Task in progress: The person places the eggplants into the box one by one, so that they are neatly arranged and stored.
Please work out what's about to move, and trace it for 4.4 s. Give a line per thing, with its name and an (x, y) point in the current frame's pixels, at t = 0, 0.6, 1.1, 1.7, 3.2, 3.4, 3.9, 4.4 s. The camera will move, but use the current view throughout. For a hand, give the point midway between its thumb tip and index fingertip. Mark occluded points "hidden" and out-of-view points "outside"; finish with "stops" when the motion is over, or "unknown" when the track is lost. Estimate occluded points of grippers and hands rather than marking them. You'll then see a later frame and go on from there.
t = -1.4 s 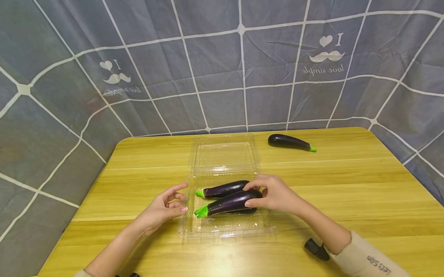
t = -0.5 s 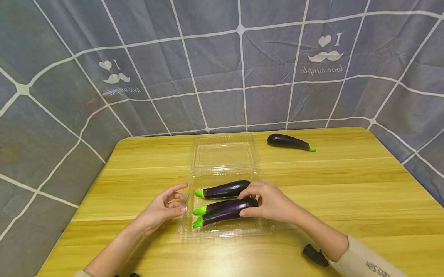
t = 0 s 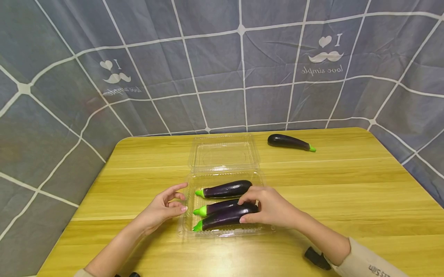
right hand: (236, 215) (238, 217) (241, 207) (264, 178) (299, 147) (300, 146) (298, 141) (296, 140)

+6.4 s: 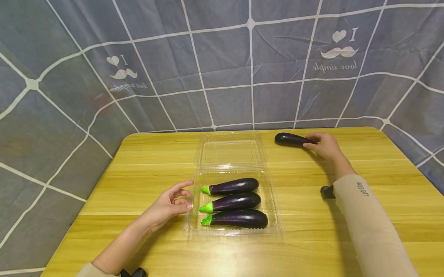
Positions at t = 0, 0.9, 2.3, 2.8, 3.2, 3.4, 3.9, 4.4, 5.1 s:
purple eggplant with green stem: (296, 140) (297, 142) (298, 145) (298, 147) (295, 148) (294, 149) (290, 152) (285, 157) (276, 163)
right hand: (303, 141) (304, 144) (307, 148) (306, 149) (305, 150) (304, 151) (301, 154) (295, 158) (287, 166)

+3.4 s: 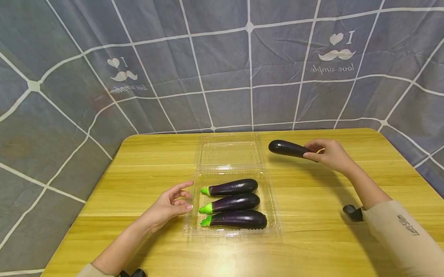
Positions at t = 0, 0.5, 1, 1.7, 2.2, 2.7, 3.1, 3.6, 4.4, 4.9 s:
purple eggplant with green stem: (293, 150) (289, 153) (284, 157) (275, 164) (268, 169) (257, 177) (251, 182) (243, 186) (235, 188) (231, 190)
right hand: (303, 151) (300, 154) (294, 158) (286, 166) (278, 171) (267, 178) (259, 182) (249, 185) (239, 187) (234, 190)

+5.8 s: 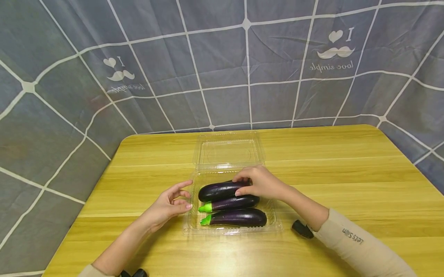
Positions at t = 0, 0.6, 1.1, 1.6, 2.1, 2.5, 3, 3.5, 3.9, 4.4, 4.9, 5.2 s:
right hand: (232, 190) (240, 180) (252, 174) (260, 174) (263, 172) (264, 165) stops

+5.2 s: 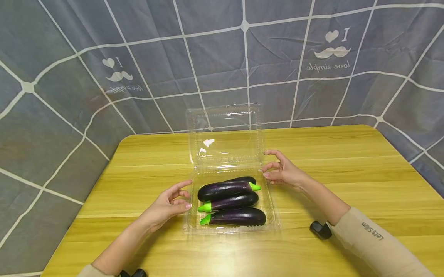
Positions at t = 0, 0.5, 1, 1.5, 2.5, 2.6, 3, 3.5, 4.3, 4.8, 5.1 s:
right hand: (262, 165) (263, 167) (263, 168) (262, 170) (269, 176) (268, 175) (265, 170) (268, 168) (268, 174) (271, 182) (272, 188)

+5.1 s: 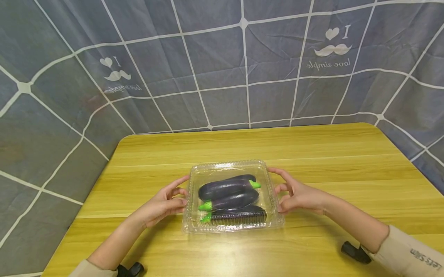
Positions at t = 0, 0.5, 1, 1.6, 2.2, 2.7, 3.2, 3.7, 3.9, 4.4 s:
left hand: (186, 189) (186, 190) (186, 194) (186, 201) stops

